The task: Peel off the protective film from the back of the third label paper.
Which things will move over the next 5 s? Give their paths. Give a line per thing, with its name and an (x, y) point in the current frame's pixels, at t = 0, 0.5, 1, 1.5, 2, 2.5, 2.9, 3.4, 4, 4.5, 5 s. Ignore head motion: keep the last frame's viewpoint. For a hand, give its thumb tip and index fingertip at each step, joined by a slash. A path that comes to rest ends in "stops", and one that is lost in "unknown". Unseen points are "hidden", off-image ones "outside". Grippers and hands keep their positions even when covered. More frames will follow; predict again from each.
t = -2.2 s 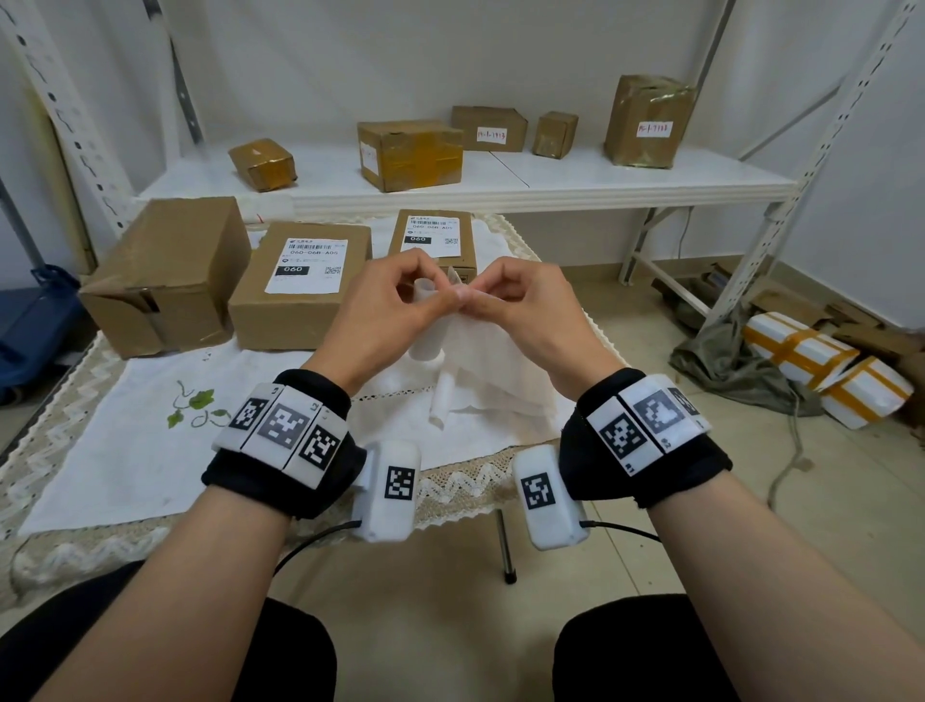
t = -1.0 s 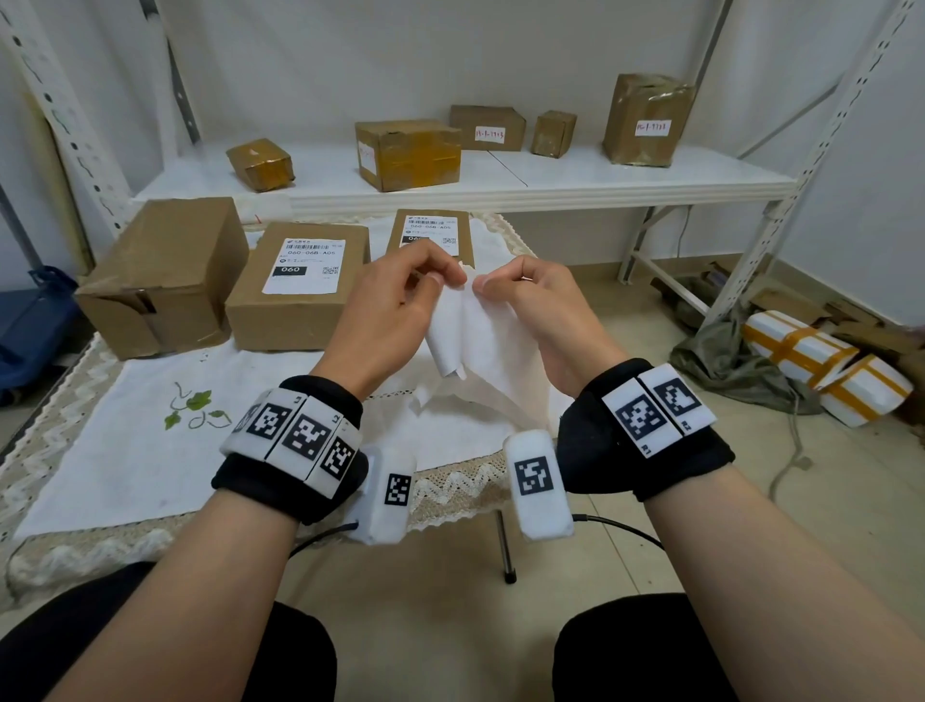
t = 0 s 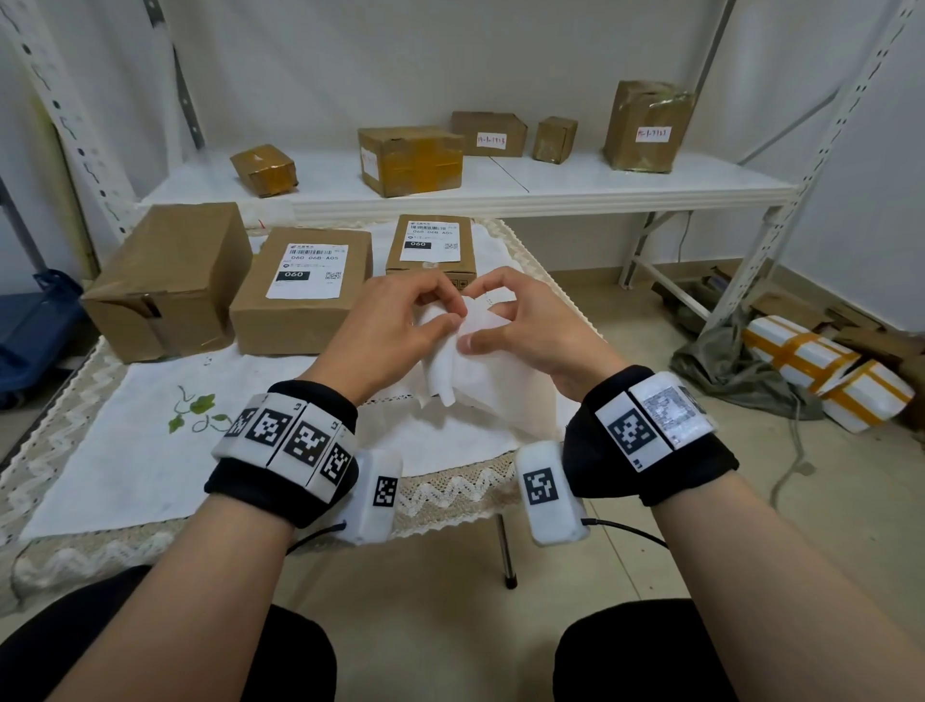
white shipping label: (441, 340) (440, 335) (438, 321) (436, 322) (432, 315) (424, 312) (372, 289) (336, 283) (241, 245) (171, 232) (117, 251)
translucent white backing film: (506, 373) (505, 367) (507, 370) (501, 375) (492, 370) (495, 371) (495, 372) (500, 376) (541, 351) stops
left hand: (457, 318)/(462, 316) (445, 295)/(451, 299) (475, 349)/(455, 299) (462, 356)/(456, 303) (454, 343)/(447, 292) (440, 338)/(436, 289) (411, 300)/(378, 251) (377, 278)/(337, 237) (262, 214)/(234, 201) (180, 195)/(152, 188) (129, 213)/(97, 215)
right hand: (461, 348)/(467, 299) (466, 331)/(469, 309) (462, 347)/(472, 315) (468, 359)/(463, 322) (453, 332)/(477, 328) (474, 323)/(494, 320) (465, 299)/(494, 253) (477, 379)/(460, 354) (370, 287)/(366, 270) (265, 262)/(256, 265) (189, 273)/(201, 268)

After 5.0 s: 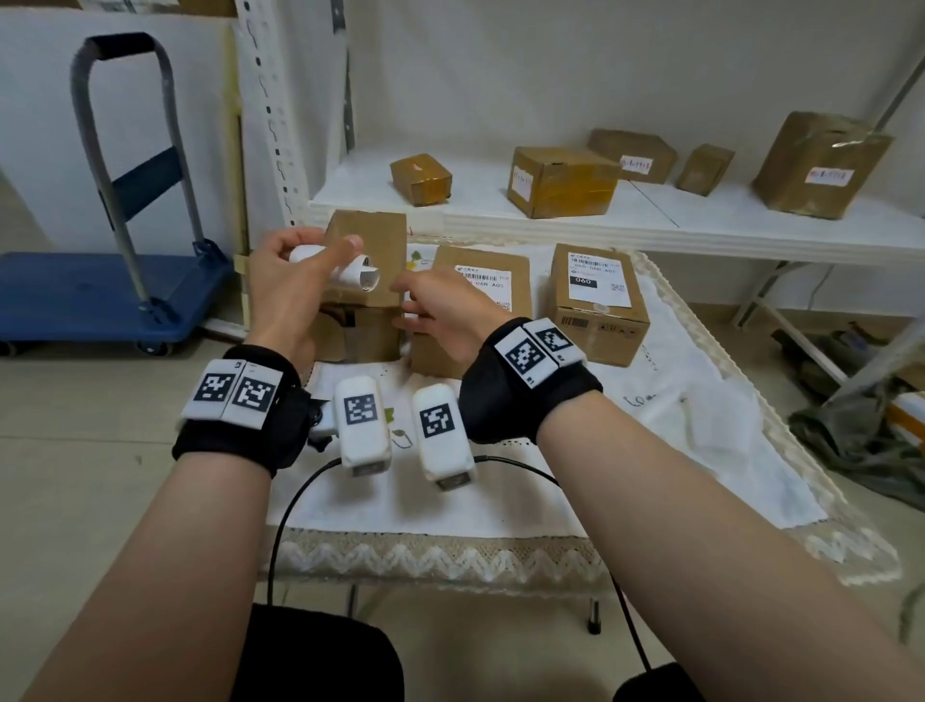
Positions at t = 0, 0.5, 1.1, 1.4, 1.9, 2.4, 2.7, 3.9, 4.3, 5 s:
white shipping label: (340, 266) (329, 263) (292, 286) (293, 293) (406, 302) (577, 373) (566, 396) (607, 357) (622, 313) (635, 328)
long brown cardboard box: (361, 290) (352, 289) (321, 299) (311, 293) (444, 265) (631, 368) (650, 416) (646, 460) stops
left hand: (361, 235)/(328, 231) (344, 230)/(311, 234) (303, 258)/(277, 269) (303, 263)/(285, 270) (430, 272)/(410, 262) (637, 358)/(602, 337) (615, 376)/(605, 350) (636, 356)/(627, 306) (679, 330)/(659, 265) (639, 331)/(644, 319)
right hand: (392, 292)/(394, 285) (380, 293)/(380, 294) (344, 301)/(363, 299) (339, 295)/(356, 304) (490, 308)/(502, 299) (675, 409)/(665, 397) (714, 469)/(683, 449) (675, 330)/(644, 352) (642, 323)/(618, 318) (658, 341)/(637, 316)

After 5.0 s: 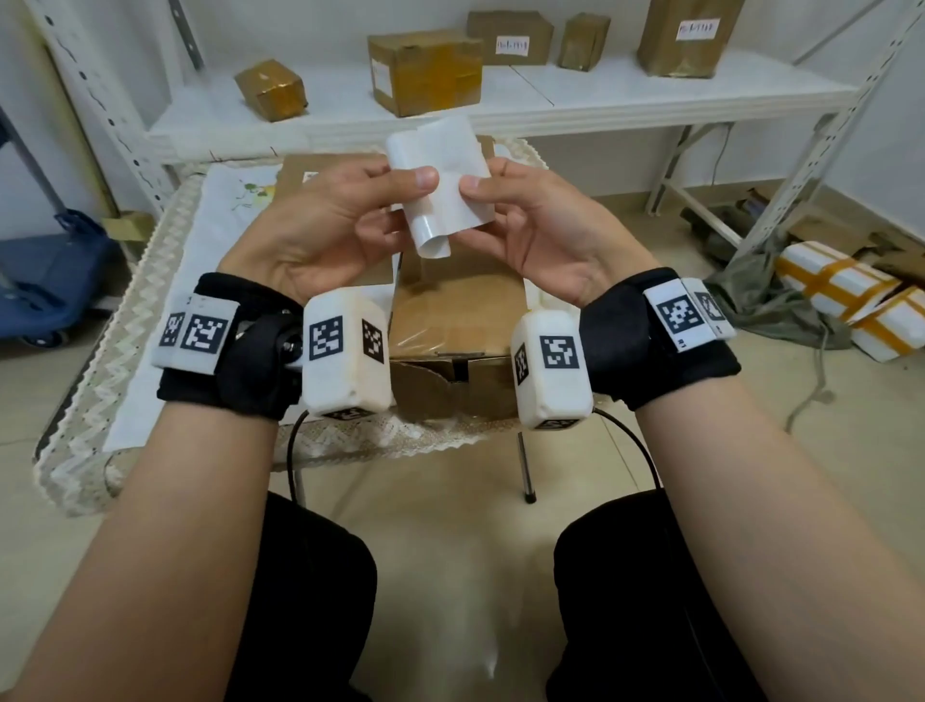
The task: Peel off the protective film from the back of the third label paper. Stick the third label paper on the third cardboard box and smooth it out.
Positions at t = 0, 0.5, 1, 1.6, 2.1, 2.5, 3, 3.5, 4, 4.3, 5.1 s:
white shipping label: (439, 184) (458, 183) (450, 165) (457, 165) (475, 177) (470, 197) (460, 221) (460, 234) (457, 239) (459, 242) (453, 252)
left hand: (429, 180)/(450, 175) (424, 188)/(419, 181) (402, 191)/(390, 173) (367, 130)/(386, 150) (397, 174)/(417, 169) (457, 236)/(451, 219) (471, 272)/(465, 271) (445, 281)/(446, 276) (436, 291)/(437, 284) (441, 295)/(440, 289) (438, 255)/(451, 245)
right hand: (461, 192)/(451, 176) (500, 182)/(513, 174) (502, 180)/(507, 162) (517, 162)/(508, 162) (518, 190)/(505, 154) (499, 192)/(507, 154) (480, 193)/(486, 182) (477, 209)/(480, 201) (477, 215)/(484, 207) (477, 216)/(482, 211) (484, 228)/(494, 214)

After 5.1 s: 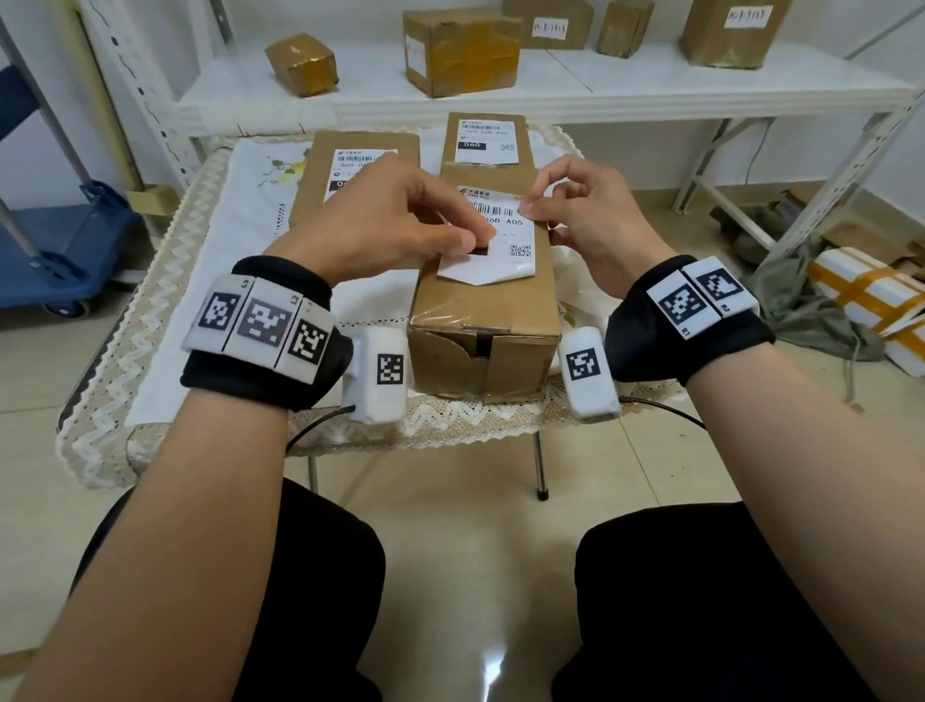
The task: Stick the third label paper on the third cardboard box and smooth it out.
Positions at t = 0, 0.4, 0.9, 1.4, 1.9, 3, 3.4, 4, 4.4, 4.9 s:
white shipping label: (491, 237) (490, 239) (489, 242) (489, 241) (501, 216) (539, 208) (517, 177) (541, 202) (526, 208) (552, 228)
long brown cardboard box: (486, 290) (486, 290) (488, 291) (487, 287) (500, 238) (517, 204) (513, 185) (524, 199) (520, 195) (530, 215)
left hand: (478, 239)/(492, 230) (490, 264)/(487, 203) (481, 276)/(467, 188) (484, 244)/(453, 191) (499, 237)/(469, 178) (523, 195)/(495, 111) (504, 167)/(461, 92) (532, 190)/(492, 87) (525, 181)/(482, 85) (556, 202)/(520, 89)
right hand: (522, 215)/(535, 200) (502, 237)/(499, 208) (513, 272)/(504, 194) (510, 224)/(517, 178) (509, 206)/(550, 127) (577, 91)/(622, 21) (539, 112)/(588, 28) (584, 83)/(640, 25) (537, 119)/(583, 41) (578, 66)/(611, 19)

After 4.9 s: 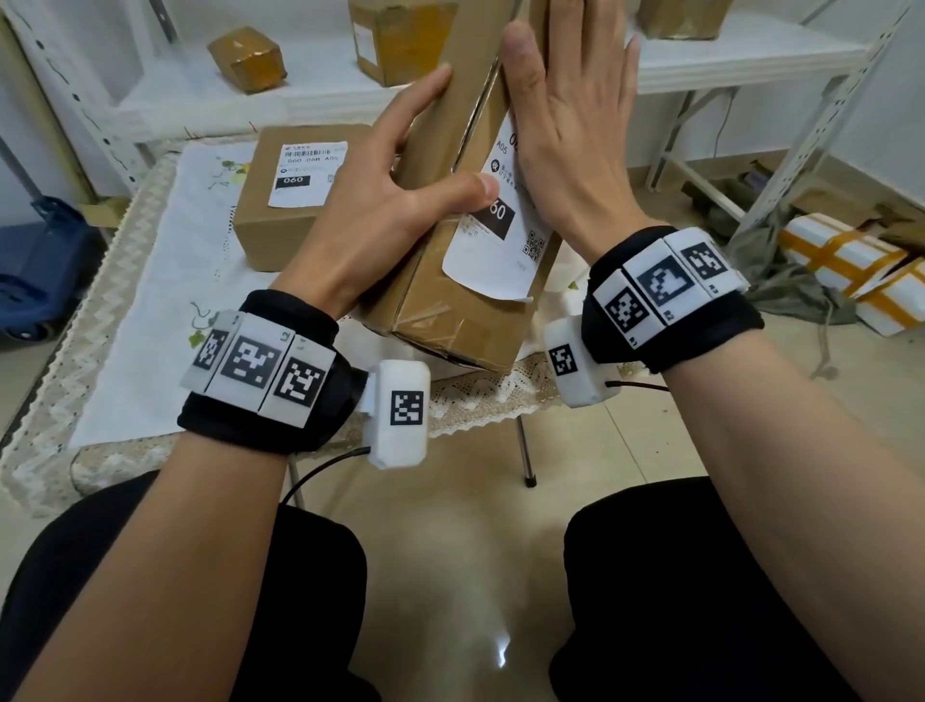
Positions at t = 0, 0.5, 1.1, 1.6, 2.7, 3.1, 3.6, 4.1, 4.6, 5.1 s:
white shipping label: (499, 210) (484, 192) (502, 227) (471, 193) (459, 172) (464, 183) (468, 158) (446, 161) (445, 130) (470, 125)
long brown cardboard box: (465, 195) (458, 182) (468, 220) (444, 178) (436, 168) (444, 176) (451, 163) (427, 164) (436, 151) (468, 140)
left hand: (494, 182)/(450, 65) (476, 156)/(421, 56) (513, 191)/(471, 73) (463, 163)/(410, 63) (454, 152)/(394, 55) (451, 164)/(400, 69) (429, 153)/(381, 66) (429, 150)/(374, 60) (405, 136)/(365, 64) (415, 89)/(342, 81)
right hand: (504, 36)/outside (487, 59)/outside (500, 39)/outside (493, 44)/outside (480, 68)/outside (482, 51)/outside (564, 42)/outside (459, 84)/(514, 6) (547, 43)/(587, 34) (481, 92)/(465, 115)

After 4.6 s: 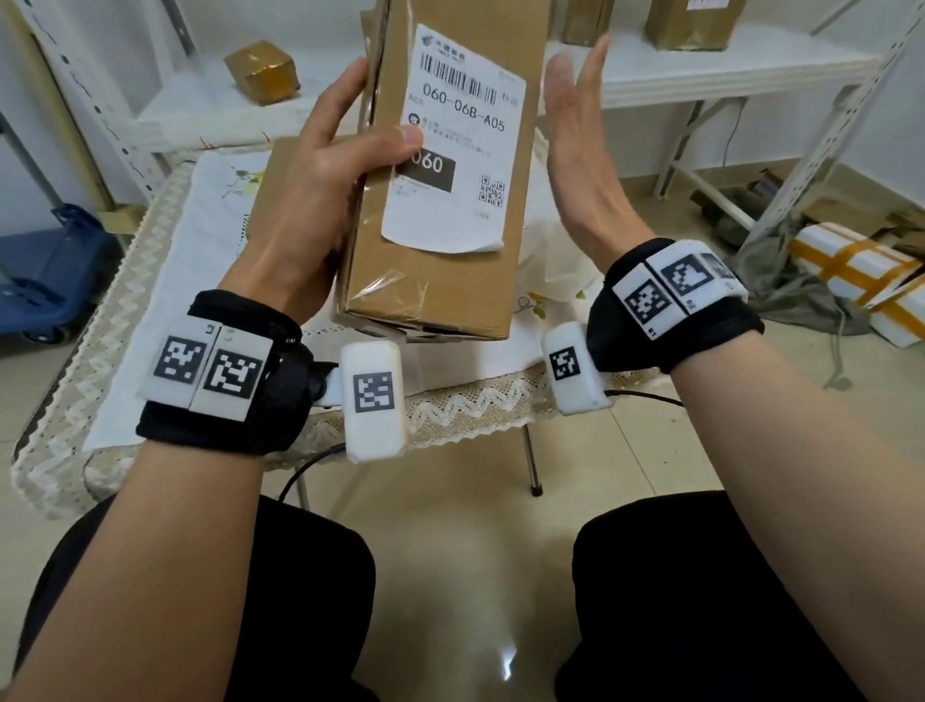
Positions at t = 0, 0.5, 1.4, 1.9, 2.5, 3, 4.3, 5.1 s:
white shipping label: (454, 142) (479, 137) (485, 138) (501, 130) (493, 147) (492, 142) (478, 138) (492, 140)
long brown cardboard box: (445, 162) (476, 151) (500, 148) (516, 145) (512, 157) (515, 144) (507, 139) (507, 142)
left hand: (415, 149)/(377, 78) (425, 102)/(354, 94) (553, 220)/(447, 81) (521, 220)/(426, 104) (564, 245)/(480, 101) (585, 274)/(516, 124) (542, 141)/(474, 108) (561, 217)/(475, 88)
right hand: (555, 58)/(595, 47) (490, 105)/(474, 127) (499, 105)/(535, 109) (517, 83)/(563, 103) (491, 102)/(542, 116) (506, 91)/(579, 133) (528, 121)/(570, 127) (488, 97)/(541, 123)

